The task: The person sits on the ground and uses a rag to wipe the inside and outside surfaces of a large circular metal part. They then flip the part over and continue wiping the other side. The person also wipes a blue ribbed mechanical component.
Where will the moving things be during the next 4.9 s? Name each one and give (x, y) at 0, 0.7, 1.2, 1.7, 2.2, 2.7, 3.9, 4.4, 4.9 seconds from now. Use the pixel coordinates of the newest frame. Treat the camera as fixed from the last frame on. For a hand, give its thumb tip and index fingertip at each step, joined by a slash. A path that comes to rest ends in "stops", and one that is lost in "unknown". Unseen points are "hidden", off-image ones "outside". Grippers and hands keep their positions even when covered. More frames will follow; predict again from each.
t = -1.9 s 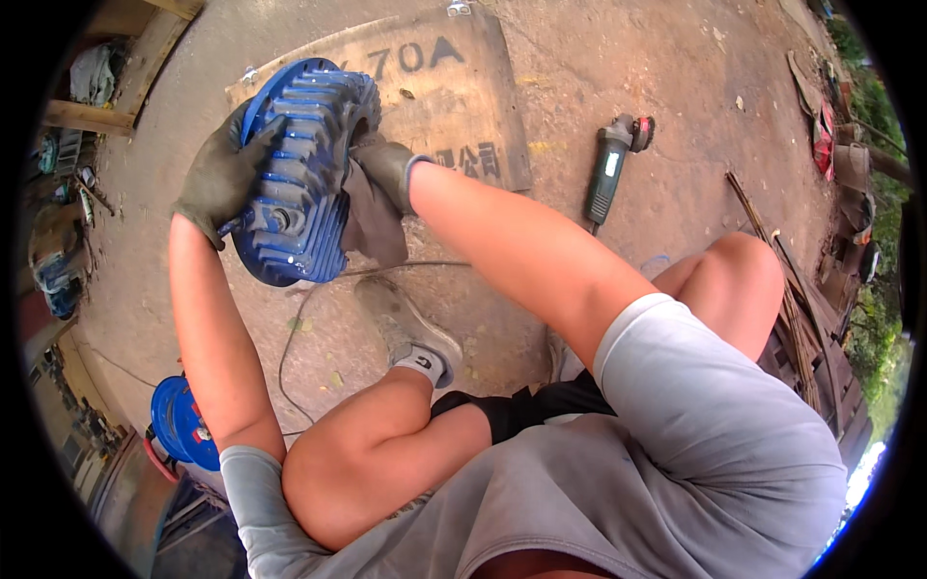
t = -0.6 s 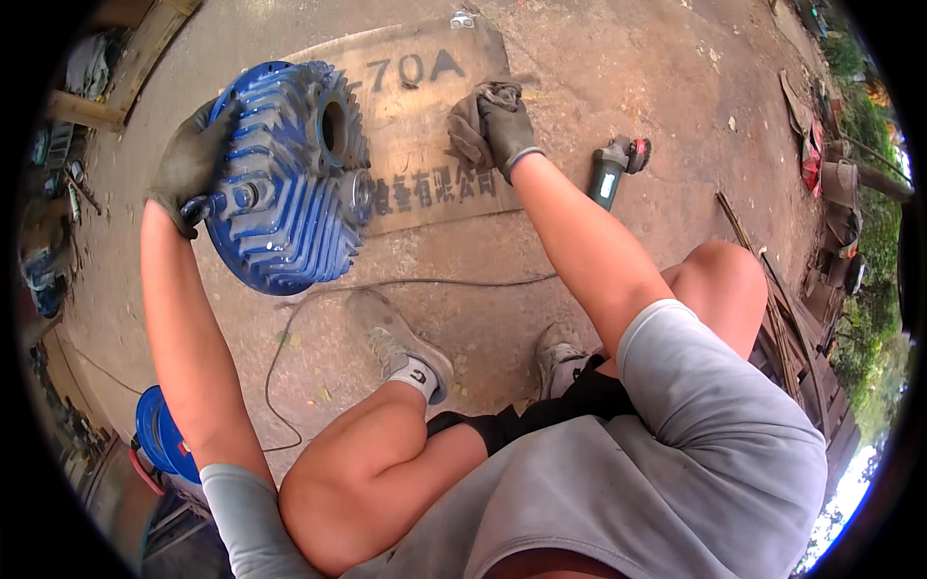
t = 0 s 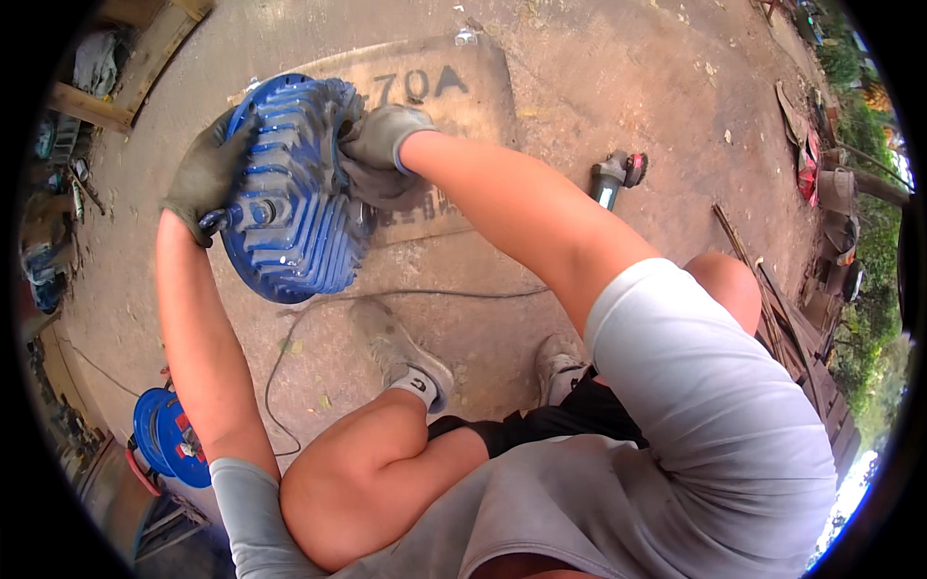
blue ribbed circular metal housing: (295, 185) (299, 186) (300, 184) (299, 178) (300, 174) (307, 165) (302, 167) (305, 173) (303, 174)
dirty brown rag: (380, 179) (459, 130) (440, 162) (377, 118) (394, 123) (366, 201) (354, 181) (402, 144) (371, 159)
right hand: (345, 147)/(367, 136) (493, 133)/(467, 84) (456, 117)/(447, 125) (388, 151)/(368, 150) (371, 185)/(361, 175) (358, 199)/(357, 183) (386, 135)/(364, 132) (401, 170)/(403, 132) (367, 130)/(385, 116)

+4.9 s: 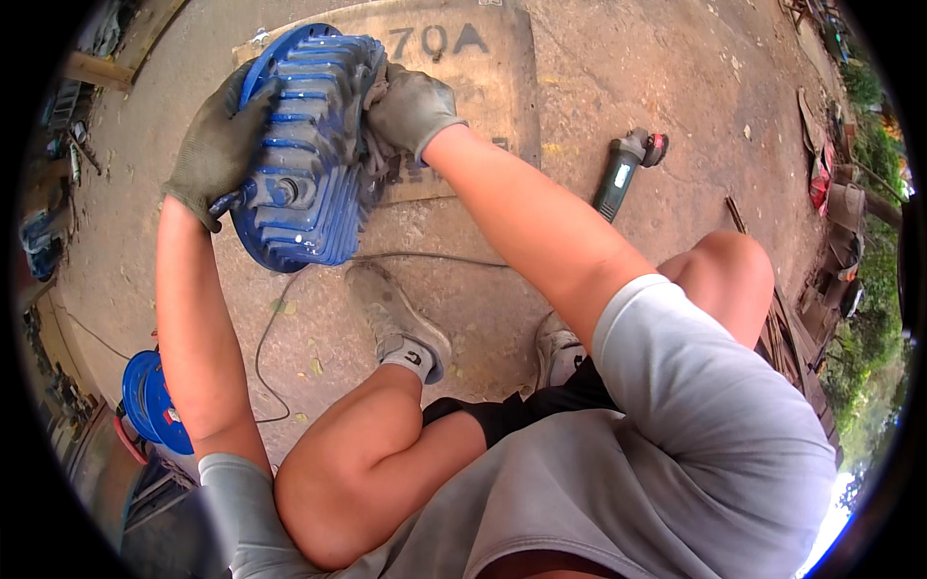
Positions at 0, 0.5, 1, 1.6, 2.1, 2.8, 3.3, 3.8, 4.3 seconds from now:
dirty brown rag: (378, 127) (387, 166) (465, 112) (395, 155) (436, 95) (424, 117) (374, 178) (373, 198) (398, 176)
left hand: (271, 87)/(271, 74) (278, 83)/(281, 72) (248, 93)/(256, 80) (262, 83)/(276, 74) (256, 84)/(260, 82) (241, 102)/(252, 84) (256, 108)/(266, 89) (265, 105)/(273, 90) (262, 103)/(267, 89)
right hand: (375, 98)/(393, 82) (370, 102)/(381, 101) (474, 104)/(458, 89) (363, 129)/(361, 121) (437, 90)/(446, 73) (367, 155)/(350, 144) (374, 165)/(367, 150) (360, 148)/(346, 139) (413, 147)/(385, 141)

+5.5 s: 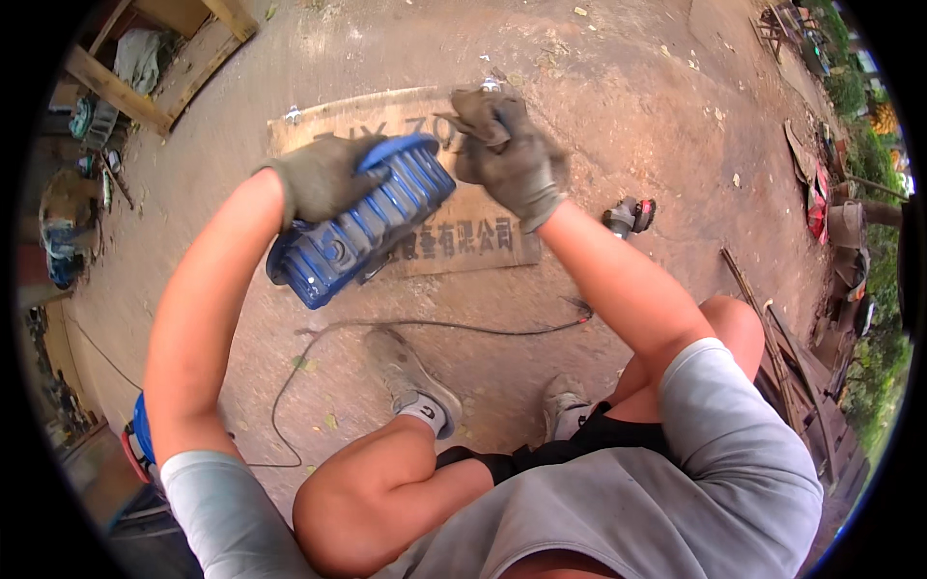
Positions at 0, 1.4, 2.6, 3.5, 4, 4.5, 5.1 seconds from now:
blue ribbed circular metal housing: (365, 220) (335, 247) (316, 234) (310, 241) (308, 248) (308, 238) (313, 240)
dirty brown rag: (490, 122) (467, 178) (292, 160) (274, 143) (236, 157) (357, 205) (293, 228)
left hand: (385, 175)/(384, 150) (268, 208)/(234, 186) (252, 225)/(246, 206) (220, 221)/(236, 206) (220, 222)/(238, 202) (212, 228)/(235, 208) (215, 234)/(233, 223)
right hand: (472, 140)/(470, 121) (529, 136)/(492, 117) (275, 143)/(284, 130) (271, 162)/(272, 148) (246, 199)/(234, 175) (327, 156)/(332, 146) (242, 307)/(239, 285)

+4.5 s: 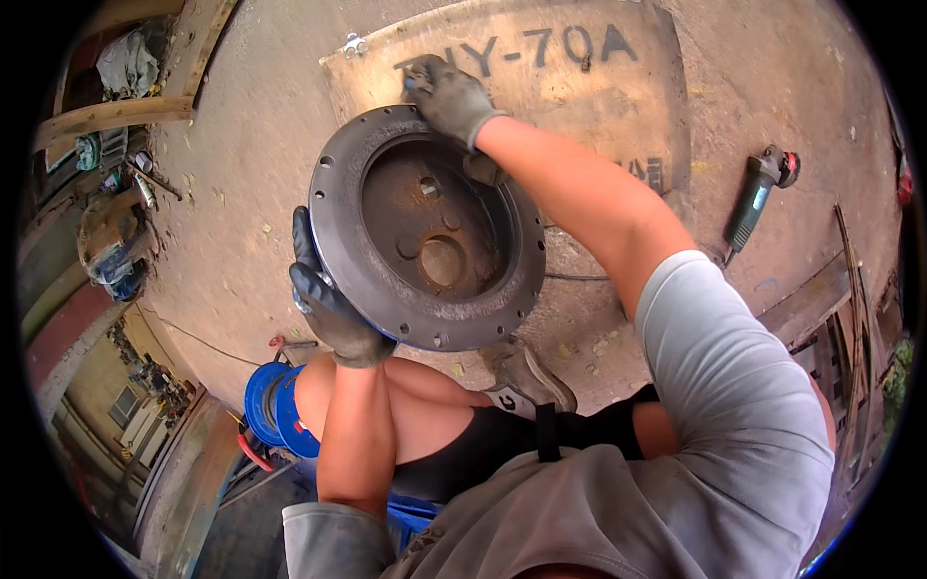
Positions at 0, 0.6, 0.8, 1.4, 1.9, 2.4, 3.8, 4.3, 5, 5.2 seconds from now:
blue ribbed circular metal housing: (426, 229) (426, 217) (422, 227) (431, 232) (432, 230) (428, 234) (448, 237) (442, 234) (434, 236) (442, 234)
dirty brown rag: (466, 148) (413, 246) (480, 245) (492, 102) (666, 109) (570, 182) (505, 170) (449, 200) (495, 170) (504, 152)
left hand: (287, 263)/(306, 208) (289, 250)/(308, 218) (276, 263)/(300, 214) (291, 269)/(308, 215) (306, 241)/(314, 200) (281, 273)/(307, 215) (318, 271)/(333, 216) (294, 307)/(326, 219) (333, 272)/(323, 222) (347, 266)/(321, 224)
right hand: (413, 92)/(415, 75) (373, 376)/(355, 341) (471, 308)/(459, 279) (470, 99)/(496, 87) (663, 20)/(631, 26) (573, 195)/(562, 180) (380, 201)/(384, 201) (444, 182)/(435, 188) (406, 257)/(381, 254) (421, 188)/(393, 185)

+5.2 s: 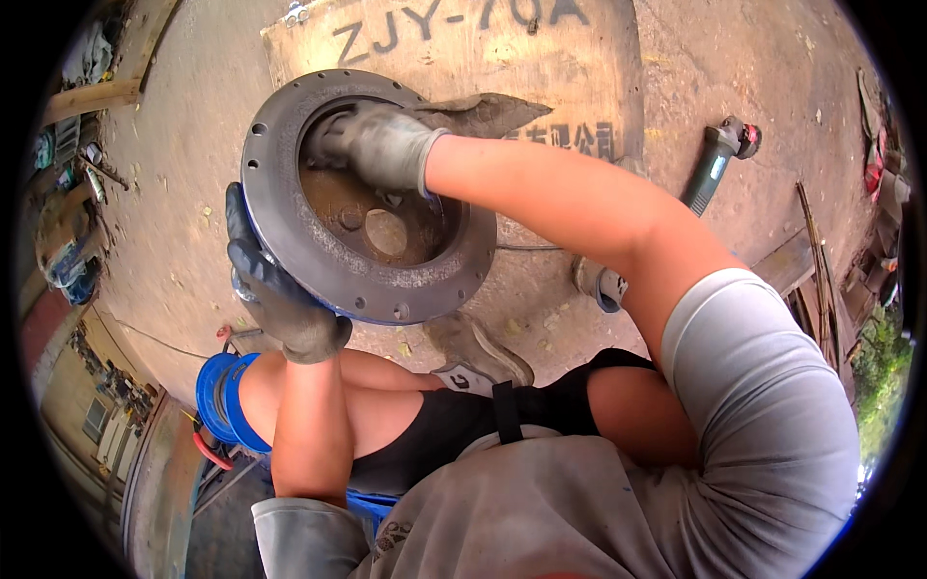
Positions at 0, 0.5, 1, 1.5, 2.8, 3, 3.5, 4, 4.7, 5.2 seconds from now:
dirty brown rag: (442, 116) (442, 120) (446, 141) (534, 88) (432, 96) (388, 99) (350, 120) (372, 126) (334, 146) (332, 147)
left hand: (265, 235)/(243, 194) (261, 231)/(253, 185) (265, 218)/(262, 180) (268, 218)/(266, 180) (248, 228)/(247, 185) (248, 224)/(248, 180) (239, 222)/(247, 176) (233, 243)/(237, 200) (246, 225)/(241, 184) (249, 215)/(244, 174)
right hand: (354, 156)/(325, 154) (325, 173)/(311, 166) (459, 111)/(413, 95) (571, 93)/(551, 46) (416, 137)/(428, 107) (359, 134)/(362, 134) (325, 203)/(300, 186) (384, 181)/(378, 152) (337, 207)/(325, 188) (336, 173)/(327, 141)

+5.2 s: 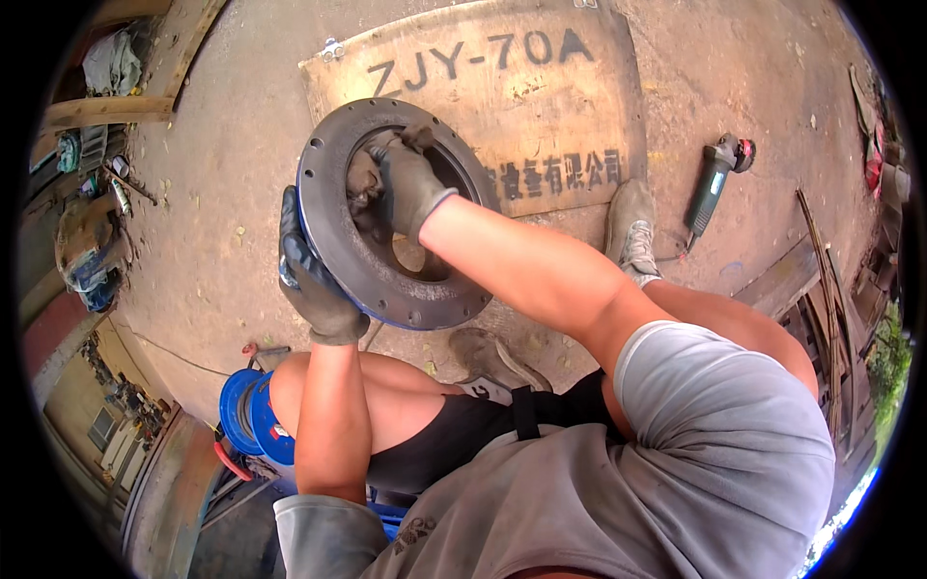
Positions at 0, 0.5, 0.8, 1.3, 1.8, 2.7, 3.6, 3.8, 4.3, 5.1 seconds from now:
dirty brown rag: (369, 174) (395, 233) (448, 162) (373, 190) (410, 220) (345, 190) (518, 127) (562, 117) (516, 109) (370, 172)
left hand: (304, 226)/(297, 191) (316, 230)/(296, 197) (324, 227)/(292, 195) (360, 235)/(302, 200) (342, 232)/(296, 198) (287, 248)/(296, 203) unknown
right hand: (373, 197)/(364, 169) (416, 249)/(400, 253) (450, 169)/(428, 163) (363, 221)/(369, 228) (440, 249)/(438, 236) (377, 203)/(371, 191) (551, 104)/(509, 95) (605, 81)/(555, 64) (507, 125)/(569, 75) (356, 184)/(357, 152)

